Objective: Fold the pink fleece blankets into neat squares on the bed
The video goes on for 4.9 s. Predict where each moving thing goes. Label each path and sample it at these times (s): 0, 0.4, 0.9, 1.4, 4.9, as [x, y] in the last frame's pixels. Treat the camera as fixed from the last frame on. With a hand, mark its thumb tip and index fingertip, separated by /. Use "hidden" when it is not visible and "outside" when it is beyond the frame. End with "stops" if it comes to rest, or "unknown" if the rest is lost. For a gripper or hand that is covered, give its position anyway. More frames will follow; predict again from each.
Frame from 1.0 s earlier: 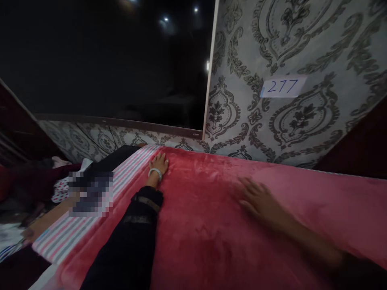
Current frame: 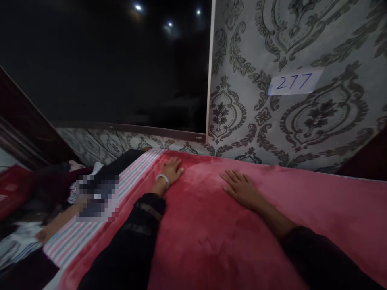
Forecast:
left hand: [184, 170]/[183, 162] [185, 162]/[185, 156] [180, 167]/[177, 158] [155, 174]/[150, 165] unknown

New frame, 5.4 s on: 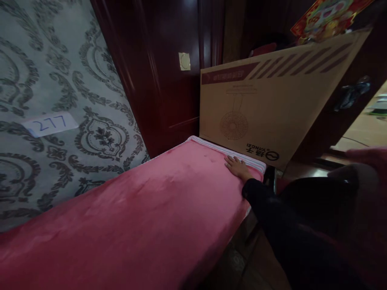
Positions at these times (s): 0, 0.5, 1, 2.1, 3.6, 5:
right hand: [227, 164]/[225, 158] [186, 211]/[181, 197] outside/[101, 287] outside/[116, 279] [203, 223]/[204, 206] [229, 175]/[228, 166]

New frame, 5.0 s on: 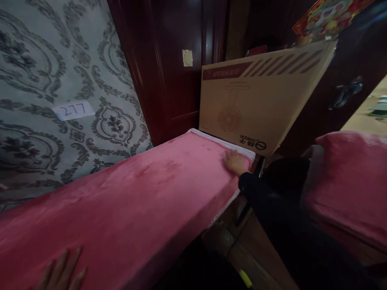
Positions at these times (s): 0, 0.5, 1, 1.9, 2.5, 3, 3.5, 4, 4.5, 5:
right hand: [221, 160]/[221, 153] [215, 156]/[214, 151] [188, 159]/[185, 155] unknown

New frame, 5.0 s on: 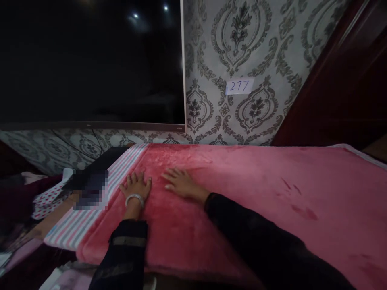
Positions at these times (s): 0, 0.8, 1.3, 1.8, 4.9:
left hand: [149, 178]/[142, 172] [148, 176]/[142, 171] [149, 171]/[143, 168] [151, 191]/[137, 184] [122, 197]/[121, 190]
right hand: [169, 183]/[165, 174] [235, 166]/[232, 159] [357, 195]/[363, 192] outside unknown

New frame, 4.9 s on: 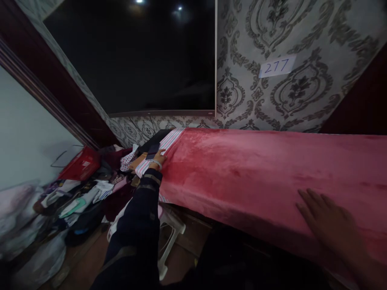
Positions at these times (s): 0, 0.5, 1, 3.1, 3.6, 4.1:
pink fleece blanket: [272, 177] [272, 177] [272, 177] [299, 186] [363, 211] [357, 212]
left hand: [168, 157]/[167, 153] [170, 157]/[169, 155] [162, 148]/[165, 143] unknown

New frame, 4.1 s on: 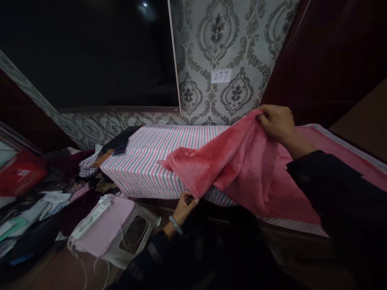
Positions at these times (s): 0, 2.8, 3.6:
pink fleece blanket: [257, 169] [206, 154] [206, 146]
right hand: [258, 116]/[254, 117] [198, 122]/[199, 123] [216, 151]/[211, 147]

